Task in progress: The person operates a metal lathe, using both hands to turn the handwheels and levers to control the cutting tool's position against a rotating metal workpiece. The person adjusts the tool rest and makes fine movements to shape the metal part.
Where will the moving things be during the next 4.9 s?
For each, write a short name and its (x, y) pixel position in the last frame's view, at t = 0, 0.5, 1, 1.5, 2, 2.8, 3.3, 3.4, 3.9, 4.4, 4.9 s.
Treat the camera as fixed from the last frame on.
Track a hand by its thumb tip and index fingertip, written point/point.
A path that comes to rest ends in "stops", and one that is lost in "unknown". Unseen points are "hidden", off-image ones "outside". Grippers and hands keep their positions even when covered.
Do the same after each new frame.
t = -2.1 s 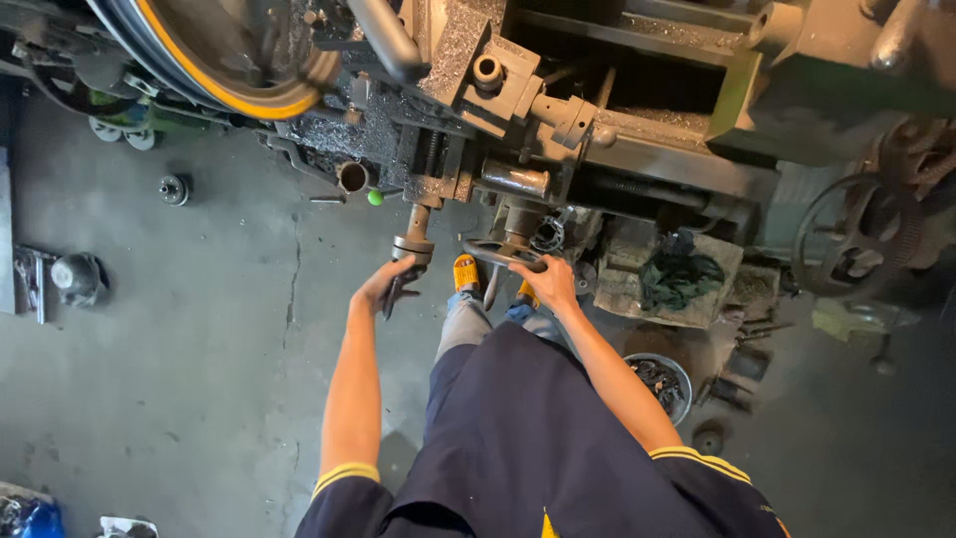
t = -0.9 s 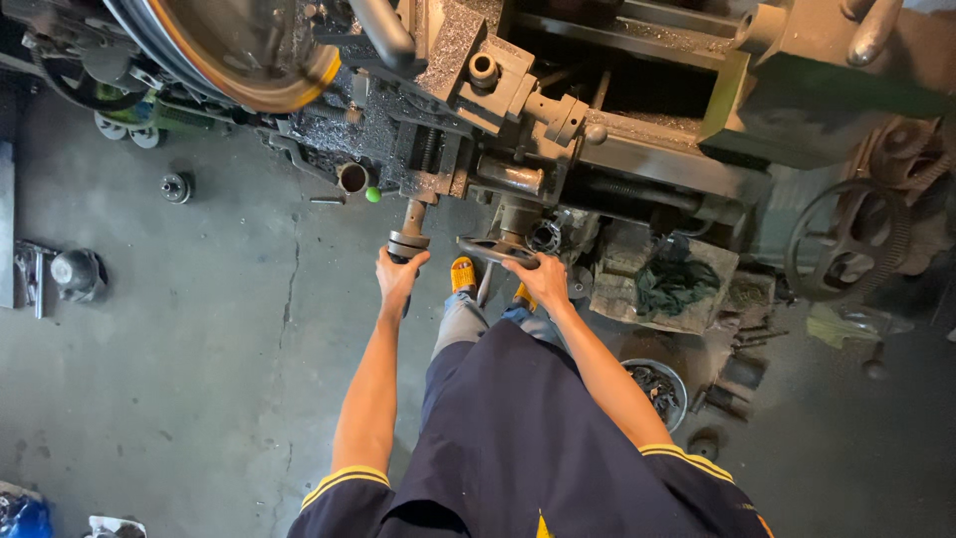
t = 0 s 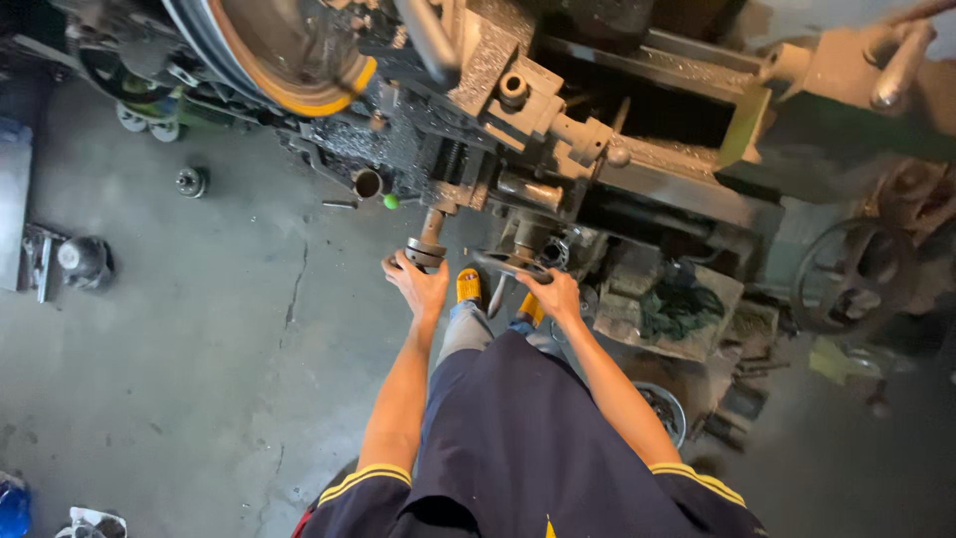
small metal crank handle with dial: (424, 263) (424, 269) (425, 268) (422, 263) (419, 265) (422, 264) (419, 263) (422, 264) (424, 281) stops
left hand: (442, 264)/(403, 251) (418, 273)/(414, 259) (427, 274)/(408, 264) (428, 274)/(413, 268) (432, 260)/(432, 264) (450, 260)/(411, 255) (450, 261)/(401, 248) (438, 295)/(390, 248) (405, 296)/(402, 289) (425, 306)/(403, 275) (403, 307)/(404, 298)
right hand: (519, 276)/(543, 287) (521, 276)/(543, 288) (518, 275)/(540, 287) (517, 274)/(539, 283) (516, 276)/(541, 284) (521, 276)/(544, 283) (520, 276)/(543, 283) (520, 277)/(543, 284) (521, 280)/(545, 287) (524, 285)/(541, 283) (534, 295)/(544, 293)

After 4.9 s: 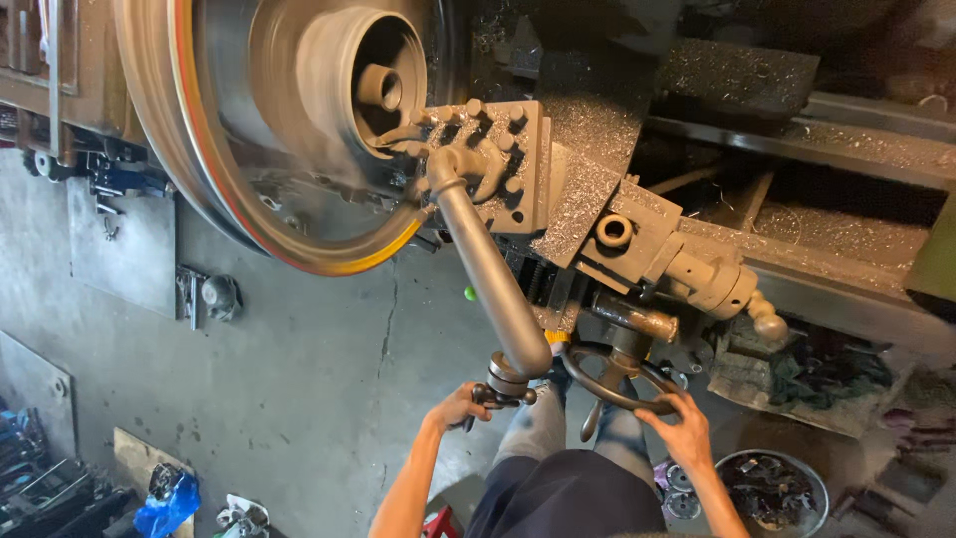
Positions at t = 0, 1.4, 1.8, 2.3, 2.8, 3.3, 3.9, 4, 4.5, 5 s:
small metal crank handle with dial: (503, 390) (514, 371) (512, 372) (509, 375) (512, 373) (512, 371) (510, 370) (510, 370) (554, 381) (554, 381)
large metal handwheel: (620, 378) (617, 381) (618, 372) (620, 369) (621, 371) (619, 374) (617, 375) (618, 374) (636, 390) (636, 390)
left hand: (489, 417)/(489, 407) (517, 393)/(497, 371) (516, 395)/(486, 380) (517, 399)/(484, 388) (516, 401)/(484, 389) (516, 399)/(484, 390) (510, 399)/(486, 394) (509, 399)/(485, 394) (349, 289)/(354, 289) (280, 272)/(311, 252)
right hand: (639, 411)/(651, 402) (661, 376)/(672, 378) (665, 370)/(674, 372) (666, 368)/(678, 369) (667, 368)/(677, 373) (664, 368)/(676, 375) (661, 368)/(662, 372) (658, 365)/(656, 369) (700, 507)/(721, 493) (628, 514)/(638, 510)

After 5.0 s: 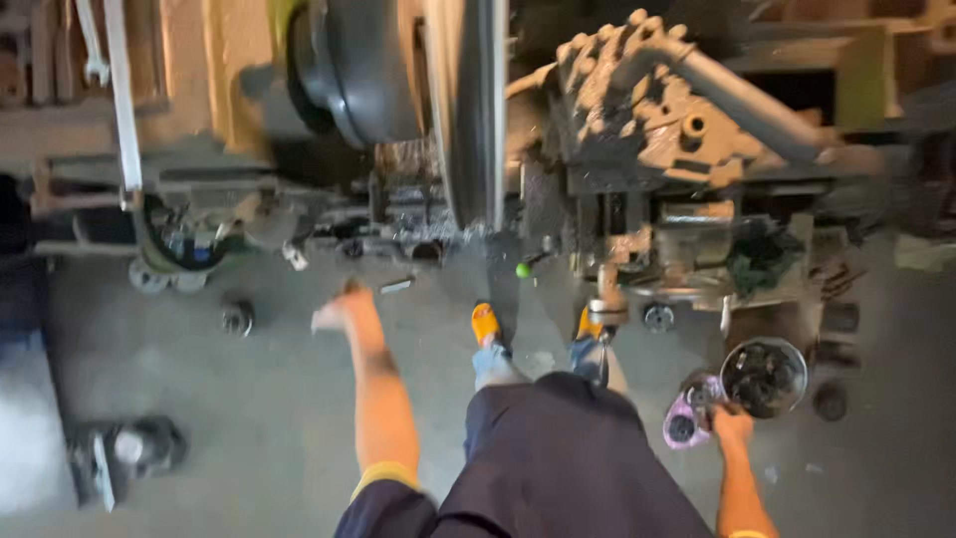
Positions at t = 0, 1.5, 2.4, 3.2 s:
large metal handwheel: (680, 291) (676, 286) (717, 286) (717, 286)
left hand: (313, 320)/(330, 295) (497, 390)/(505, 402) (504, 396)/(504, 400) (517, 381)/(521, 385)
right hand: (716, 406)/(719, 401) (643, 306)/(647, 319) (664, 326)/(671, 330) (772, 309)/(763, 320)

